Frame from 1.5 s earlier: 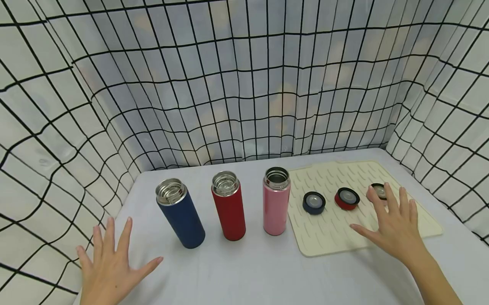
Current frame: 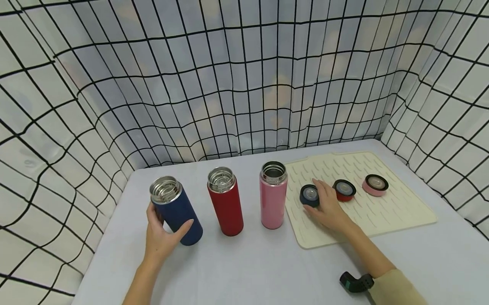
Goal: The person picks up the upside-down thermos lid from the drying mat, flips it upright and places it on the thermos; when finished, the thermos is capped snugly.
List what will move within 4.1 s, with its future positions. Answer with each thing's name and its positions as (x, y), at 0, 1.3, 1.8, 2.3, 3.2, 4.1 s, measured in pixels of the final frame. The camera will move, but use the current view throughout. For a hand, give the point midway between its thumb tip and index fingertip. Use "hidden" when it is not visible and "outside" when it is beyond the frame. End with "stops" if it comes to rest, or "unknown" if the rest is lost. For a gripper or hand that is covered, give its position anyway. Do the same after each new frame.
navy blue thermos lid: (309, 196) (329, 177) (333, 170) (280, 169) (180, 180) (159, 184)
right hand: (300, 193) (320, 177) (324, 167) (275, 167) (173, 175) (144, 183)

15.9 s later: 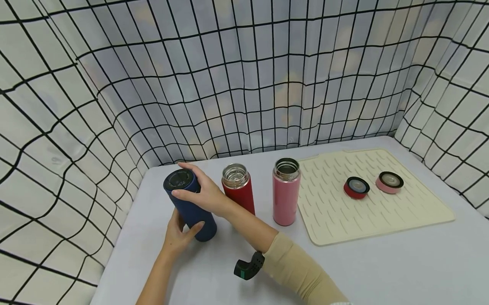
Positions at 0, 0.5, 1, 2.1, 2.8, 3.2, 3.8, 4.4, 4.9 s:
left hand: (187, 208) (188, 209) (189, 209) (188, 209) (186, 221) (182, 238) (215, 234) (228, 205) (235, 199)
right hand: (169, 177) (169, 180) (171, 182) (176, 184) (207, 222) (250, 225) (327, 193) (354, 183) (348, 189)

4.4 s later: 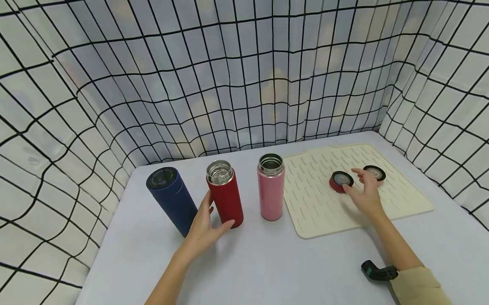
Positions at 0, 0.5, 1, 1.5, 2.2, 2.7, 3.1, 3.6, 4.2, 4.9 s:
red thermos lid: (341, 181) (341, 182) (341, 181) (339, 181) (328, 174) (318, 173) (302, 170) (256, 170) (223, 172) (213, 166)
right hand: (338, 177) (333, 184) (334, 183) (331, 178) (317, 172) (311, 170) (296, 164) (252, 163) (215, 168) (205, 164)

